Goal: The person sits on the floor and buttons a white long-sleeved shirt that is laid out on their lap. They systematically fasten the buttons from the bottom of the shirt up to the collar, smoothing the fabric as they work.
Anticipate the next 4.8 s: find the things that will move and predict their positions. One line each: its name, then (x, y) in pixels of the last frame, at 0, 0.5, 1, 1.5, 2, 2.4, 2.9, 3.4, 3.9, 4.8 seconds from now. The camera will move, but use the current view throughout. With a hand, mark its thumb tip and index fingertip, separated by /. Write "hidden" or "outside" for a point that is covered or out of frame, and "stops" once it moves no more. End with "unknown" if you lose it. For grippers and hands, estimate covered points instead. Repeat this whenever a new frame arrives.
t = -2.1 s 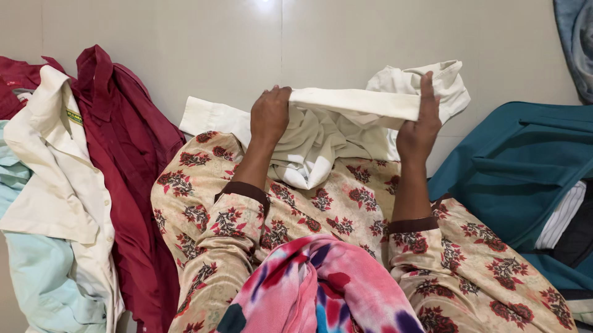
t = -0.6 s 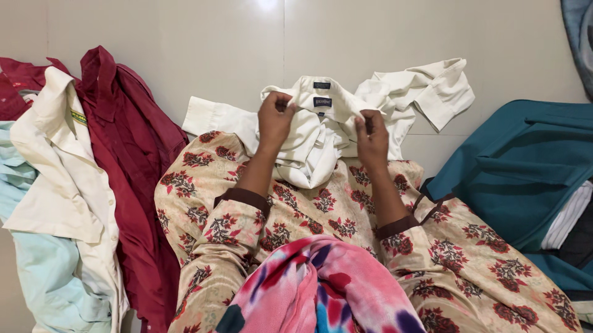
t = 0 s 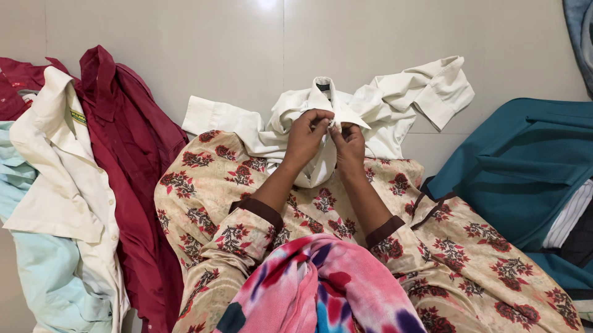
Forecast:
left hand: (328, 122)/(331, 117) (325, 120)/(322, 112) (328, 122)/(324, 113) (324, 118)/(317, 116) (325, 120)/(319, 117) (323, 123)/(316, 118) (323, 122)/(316, 118) (326, 118)/(319, 116) (323, 119)/(314, 117) (331, 118)/(323, 117)

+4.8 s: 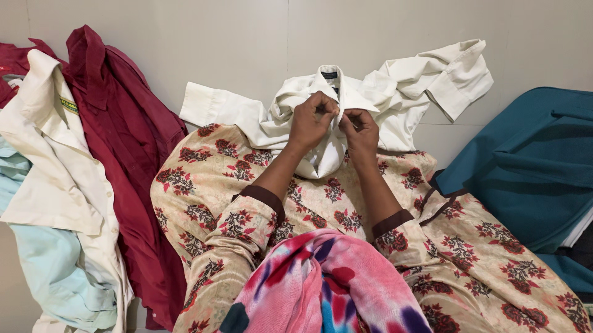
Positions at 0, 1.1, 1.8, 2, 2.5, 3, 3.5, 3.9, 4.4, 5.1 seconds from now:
left hand: (335, 111)/(327, 111) (333, 112)/(328, 109) (332, 113)/(327, 111) (332, 110)/(326, 109) (334, 112)/(328, 111) (334, 114)/(331, 110) (334, 116)/(327, 113) (335, 117)/(330, 114) (333, 117)/(329, 114) (322, 132)/(320, 128)
right hand: (342, 117)/(343, 114) (337, 116)/(341, 115) (340, 112)/(339, 117) (340, 115)/(340, 114) (341, 118)/(343, 112) (341, 114)/(346, 113) (340, 118)/(345, 115) (341, 115)/(338, 117) (344, 118)/(341, 123) (354, 100)/(355, 104)

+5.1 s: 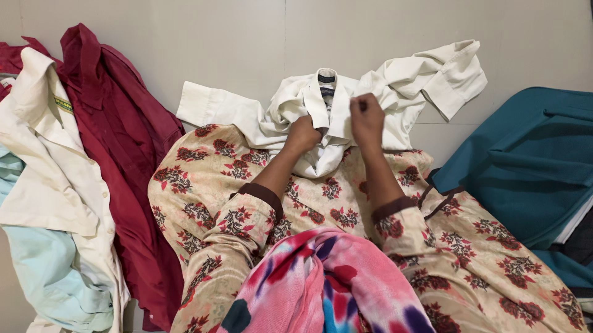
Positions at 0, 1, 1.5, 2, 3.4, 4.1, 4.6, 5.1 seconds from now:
white long-sleeved shirt: (335, 111) (333, 116) (333, 115) (343, 110) (352, 110) (335, 112) (342, 110) (341, 114)
left hand: (321, 131)/(319, 127) (318, 104)/(307, 72) (306, 99)/(309, 78) (325, 115)/(339, 87) (322, 111)/(333, 90) (327, 126)/(330, 103) (309, 120)/(318, 91) (331, 126)/(340, 82)
right hand: (353, 99)/(354, 103) (353, 100)/(352, 90) (354, 108)/(364, 86) (365, 116)/(358, 75) (399, 99)/(403, 66) (346, 115)/(330, 91) (381, 120)/(378, 79) (349, 120)/(345, 81)

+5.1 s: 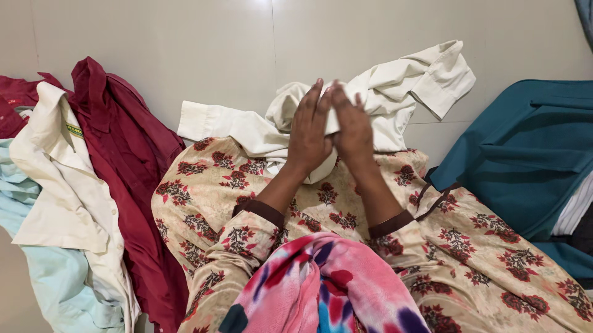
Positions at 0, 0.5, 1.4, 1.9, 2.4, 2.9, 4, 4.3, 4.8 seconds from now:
white long-sleeved shirt: (332, 118) (324, 117) (325, 117) (324, 117) (325, 120) (324, 126) (326, 131) (324, 132) (320, 130)
left hand: (323, 130)/(328, 88) (293, 118)/(298, 82) (299, 113)/(308, 85) (294, 110)/(301, 80) (296, 115)/(300, 87) outside (347, 205)/(354, 194) (296, 158)/(289, 129) (320, 175)/(326, 155)
right hand: (340, 124)/(333, 87) (352, 124)/(345, 85) (345, 125)/(340, 89) (343, 123)/(341, 98) (343, 123)/(341, 96) (354, 135)/(350, 116) (352, 130)/(351, 112) (328, 148)/(332, 130) (349, 113)/(329, 104)

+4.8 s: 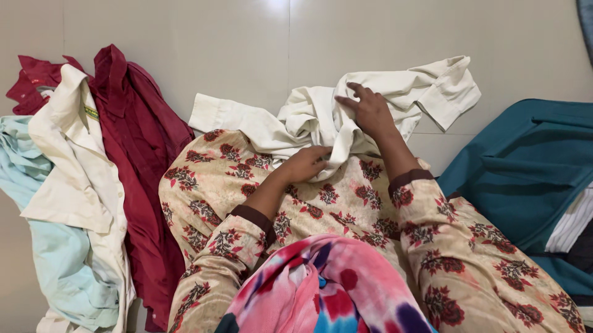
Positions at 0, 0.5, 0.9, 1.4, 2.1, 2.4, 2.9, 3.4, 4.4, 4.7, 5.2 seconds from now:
white long-sleeved shirt: (329, 122) (336, 122) (348, 128) (343, 127) (356, 113) (367, 41) (413, 33) (378, 34) (349, 95) (333, 63) (323, 55)
left hand: (326, 165)/(333, 147) (298, 113)/(303, 105) (297, 113)/(307, 102) (293, 112)/(288, 104) (278, 92)/(278, 73) unknown
right hand: (357, 108)/(338, 99) (391, 124)/(389, 121) (411, 158)/(412, 153) (440, 112)/(443, 111) (471, 91)/(477, 95) (537, 12)/(547, 21) outside outside outside (421, 22)/outside (311, 135)/(305, 114)

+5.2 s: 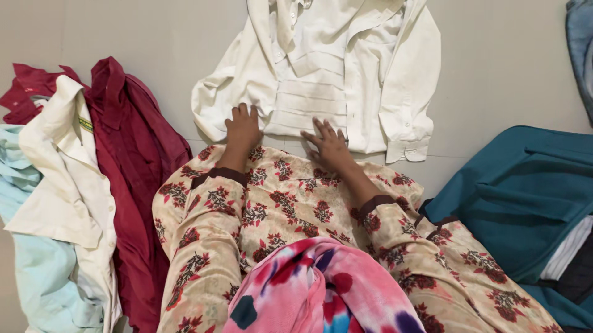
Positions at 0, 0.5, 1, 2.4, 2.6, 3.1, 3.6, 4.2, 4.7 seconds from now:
white long-sleeved shirt: (324, 74) (327, 75) (327, 79) (322, 77) (325, 80) (323, 88) (323, 89) (327, 90) (328, 82)
left hand: (258, 132)/(252, 108) (273, 140)/(267, 124) (272, 130)/(269, 127) (228, 105)/(220, 104) (240, 89)/(229, 87) (304, 160)/(301, 152) (279, 135)/(269, 124) (264, 132)/(264, 124) (290, 147)/(283, 142)
right hand: (310, 152)/(305, 131) (330, 148)/(328, 139) (331, 148)/(333, 141) (365, 145)/(372, 142) (389, 128)/(392, 127) (329, 154)/(331, 153) (377, 144)/(379, 139) (354, 139)/(357, 135) (351, 150)/(354, 149)

